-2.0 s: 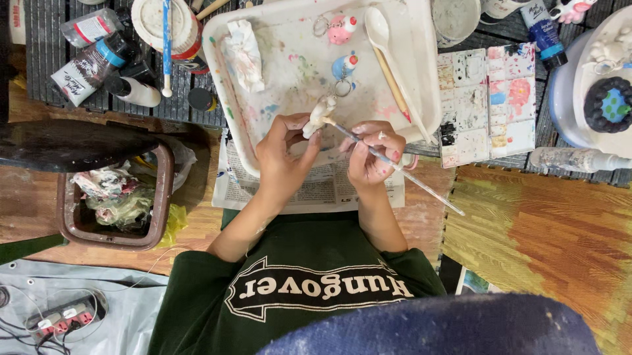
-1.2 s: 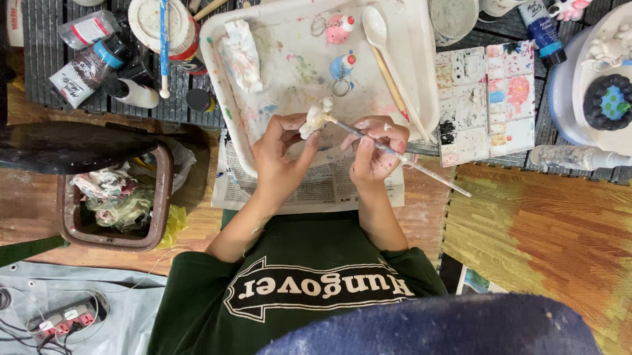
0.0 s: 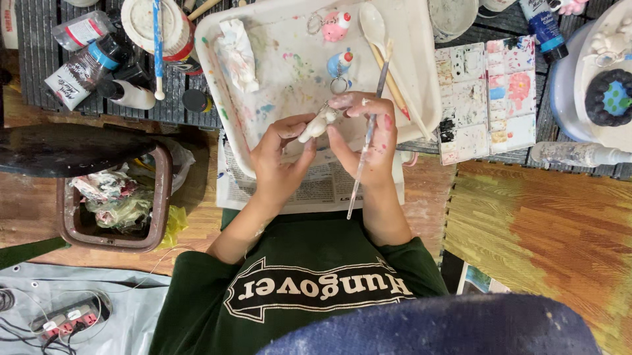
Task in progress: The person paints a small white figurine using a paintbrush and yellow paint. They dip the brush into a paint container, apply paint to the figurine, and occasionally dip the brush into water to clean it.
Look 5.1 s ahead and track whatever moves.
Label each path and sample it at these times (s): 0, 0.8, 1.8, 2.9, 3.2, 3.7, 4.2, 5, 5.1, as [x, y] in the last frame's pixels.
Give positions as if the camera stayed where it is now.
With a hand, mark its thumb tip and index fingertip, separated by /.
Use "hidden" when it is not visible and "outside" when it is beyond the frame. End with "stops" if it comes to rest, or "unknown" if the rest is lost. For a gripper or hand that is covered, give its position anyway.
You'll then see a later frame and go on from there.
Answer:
long thin paintbrush: [369, 131] [395, 132] [435, 153] [404, 154] [395, 157] [397, 156] [396, 160] [407, 143] [411, 144]
right hand: [328, 126]/[352, 110] [377, 108]/[385, 98] [419, 139]/[404, 127] [368, 137]/[374, 133] [359, 141]/[369, 136] [359, 140]/[369, 135] [357, 143]/[378, 135] [375, 131]/[380, 127] [375, 128]/[380, 125]

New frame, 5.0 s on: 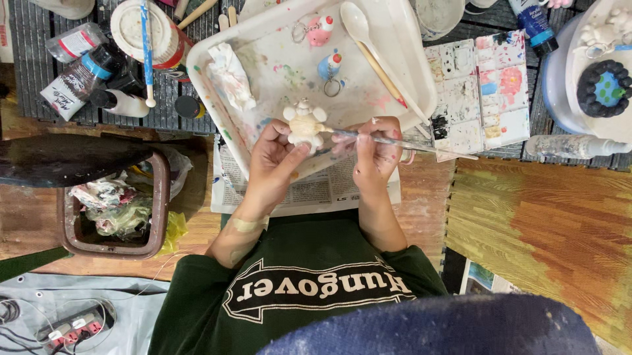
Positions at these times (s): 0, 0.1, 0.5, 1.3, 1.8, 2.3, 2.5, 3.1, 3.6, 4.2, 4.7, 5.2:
long thin paintbrush: [397, 143] [401, 144] [397, 148] [400, 150] [404, 143] [399, 140] [402, 131] [405, 131] [406, 155] [409, 161] [394, 165] [385, 180]
right hand: [364, 133]/[369, 129] [364, 130]/[370, 126] [366, 139]/[370, 134] [365, 137]/[372, 130] [365, 131]/[372, 125] [358, 138]/[369, 130] [360, 135]/[368, 128] [360, 133]/[367, 126] [362, 144]/[373, 137] [359, 143]/[372, 138] [348, 147]/[360, 142] [342, 157]/[357, 154]

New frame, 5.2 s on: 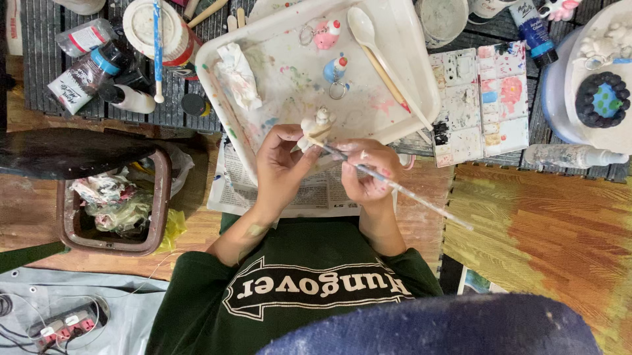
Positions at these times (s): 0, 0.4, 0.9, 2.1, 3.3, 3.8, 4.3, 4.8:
small white figurine keychain: [314, 130] [311, 130] [311, 130] [301, 118] [305, 122] stops
long thin paintbrush: [389, 182] [408, 174] [409, 167] [409, 151] [402, 154] [408, 154] stops
left hand: [315, 151]/[302, 138] [313, 150]/[298, 137] [314, 150]/[296, 138] [298, 138]/[296, 128] stops
right hand: [347, 159]/[363, 156] [364, 145]/[377, 142] [362, 147]/[382, 141] [377, 137]/[382, 136] [357, 143]/[378, 133] [364, 139]/[378, 133] stops

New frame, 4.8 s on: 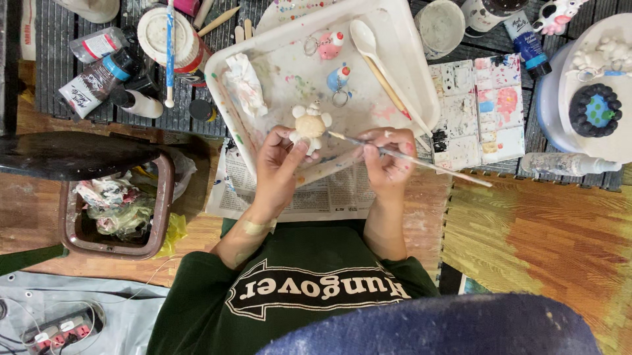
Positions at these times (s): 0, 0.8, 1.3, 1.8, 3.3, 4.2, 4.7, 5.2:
long thin paintbrush: [409, 158] [402, 169] [383, 192] [377, 199] [389, 187] [432, 161] [425, 156] [378, 149]
left hand: [304, 144]/[302, 135] [310, 151]/[299, 138] [313, 153]/[301, 141] [314, 153]/[300, 141] [314, 151]/[301, 142] [297, 147]/[295, 140] [294, 131]/[289, 120] [328, 154]/[317, 134]
right hand: [366, 143]/[380, 138] [364, 153]/[382, 149] [339, 164]/[357, 161] [335, 165]/[352, 168] [349, 165]/[366, 160] [413, 134]/[426, 134] [411, 136]/[418, 130] [389, 126]/[377, 105]

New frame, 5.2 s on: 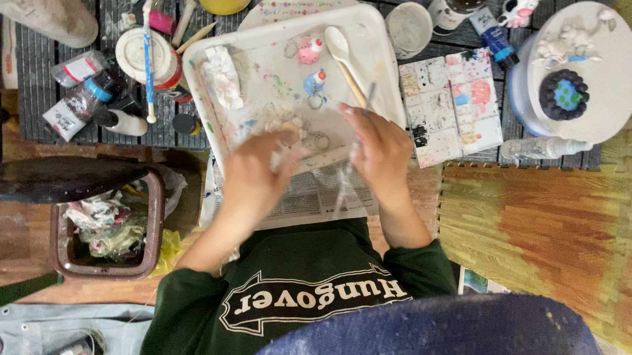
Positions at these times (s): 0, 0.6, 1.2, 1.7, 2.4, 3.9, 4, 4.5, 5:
small white figurine keychain: [290, 131] [313, 148] stops
long thin paintbrush: [354, 148] [408, 174] [421, 168] [430, 153] [432, 152] [436, 150] stops
clear spray bottle: [543, 148] [543, 148] [537, 176] [468, 174] [471, 153] [474, 156] [472, 156] [478, 157] [527, 172]
left hand: [306, 158]/[293, 140] [385, 212]/[386, 202] [394, 198]/[393, 189] [398, 183]/[396, 174] [399, 179]/[397, 173] [397, 179]/[392, 169] [397, 180]/[391, 169] [399, 178]/[388, 170] [401, 176]/[387, 172]
right hand: [362, 124]/[347, 105] [565, 154]/[613, 173] [540, 178]/[560, 170] [466, 159]/[498, 148] [460, 164]/[475, 131] [451, 167]/[470, 135] [450, 166]/[468, 137] [450, 165]/[471, 135] [502, 160]/[545, 154]

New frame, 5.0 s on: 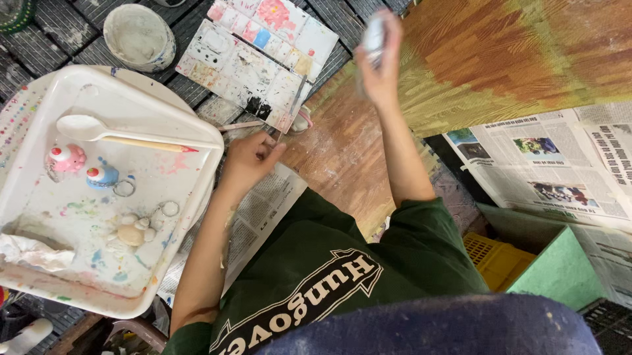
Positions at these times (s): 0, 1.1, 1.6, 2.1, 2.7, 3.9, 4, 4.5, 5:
long thin paintbrush: [294, 101] [289, 98] [289, 101] [350, 82] [351, 78] [353, 78] [350, 78] stops
clear spray bottle: [371, 47] [359, 19] stops
right hand: [362, 45]/[383, 9] [351, 37]/[396, 22] [281, 134]/[281, 124] [362, 84]/[352, 82] [365, 79]/[356, 77] [368, 79]/[361, 76] [362, 79]/[354, 80] [369, 79]/[362, 75] [363, 84]/[356, 82]

